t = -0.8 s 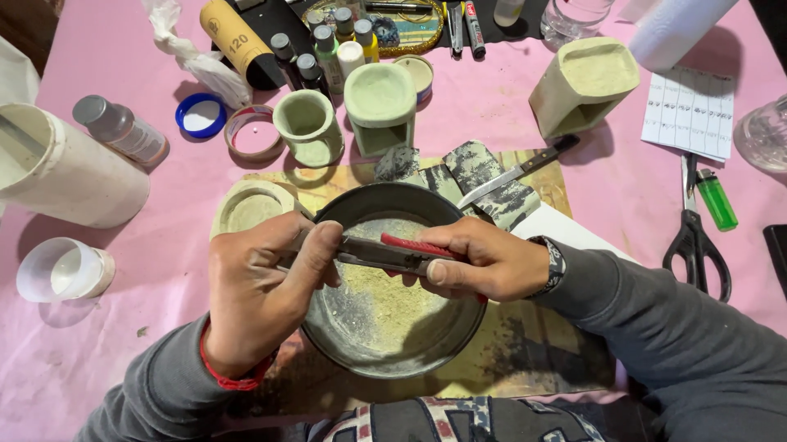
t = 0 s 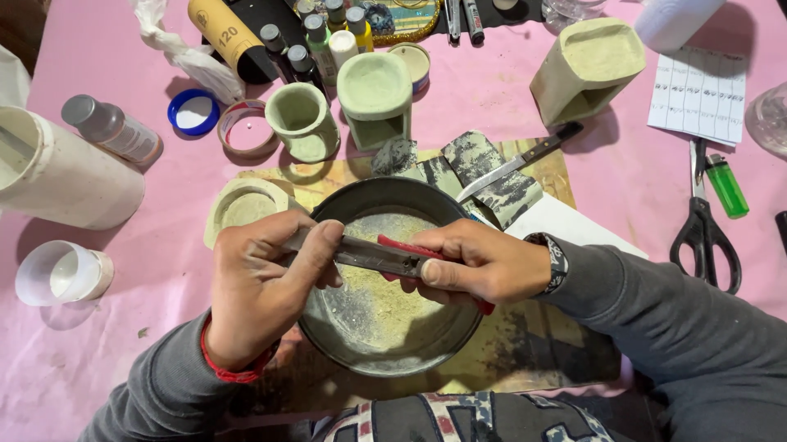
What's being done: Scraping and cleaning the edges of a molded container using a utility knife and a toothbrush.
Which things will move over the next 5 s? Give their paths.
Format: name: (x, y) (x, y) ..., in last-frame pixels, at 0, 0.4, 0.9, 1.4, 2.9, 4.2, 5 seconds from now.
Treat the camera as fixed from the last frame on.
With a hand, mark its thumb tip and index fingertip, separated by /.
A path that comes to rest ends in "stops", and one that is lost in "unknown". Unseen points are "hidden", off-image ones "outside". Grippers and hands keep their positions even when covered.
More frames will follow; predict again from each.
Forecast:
red-handled utility knife: (393, 259) (390, 257) (387, 255) (394, 244) (459, 203) (392, 321) (404, 317)
cream molded container with round recess: (248, 211) (248, 211) (248, 211) (248, 211) (298, 266) (312, 305) (323, 301)
left hand: (333, 231)/(335, 257) (333, 227)/(338, 253) (329, 224)/(335, 253) (179, 189)/(253, 192) (207, 297)/(309, 199) (301, 390)/(324, 245) (315, 391)/(319, 239)
right hand: (424, 272)/(404, 288) (416, 263)/(419, 289) (411, 264)/(419, 289) (429, 257)/(409, 269) (480, 193)/(445, 223) (393, 329)/(416, 344) (395, 325)/(403, 331)

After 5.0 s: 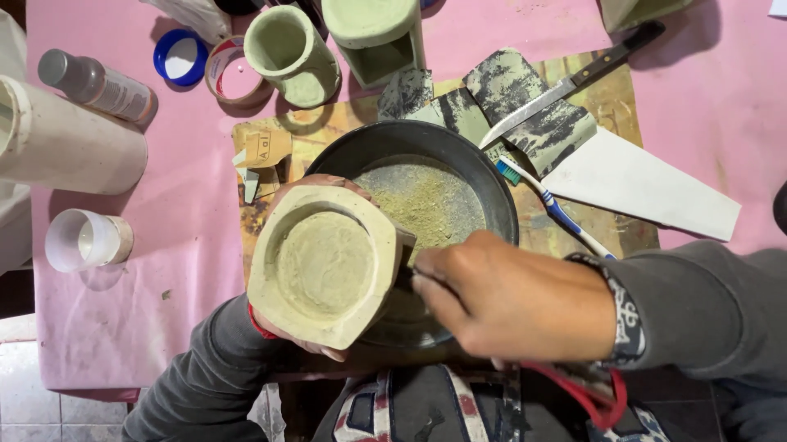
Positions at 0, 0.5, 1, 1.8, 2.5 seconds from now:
red-handled utility knife: (430, 279) (427, 271) (420, 290) (413, 281) (419, 282)
cream molded container with round recess: (330, 266) (328, 267) (332, 267) (324, 258) (342, 250)
left hand: (329, 362)/(327, 189) (329, 363)/(328, 188) (331, 361)/(332, 188) (327, 356)/(323, 185) (337, 345)/(337, 167)
right hand: (418, 290)/(430, 294) (419, 285)/(436, 289) (423, 311)/(441, 316) (418, 291)/(436, 302) (420, 287)/(440, 306)

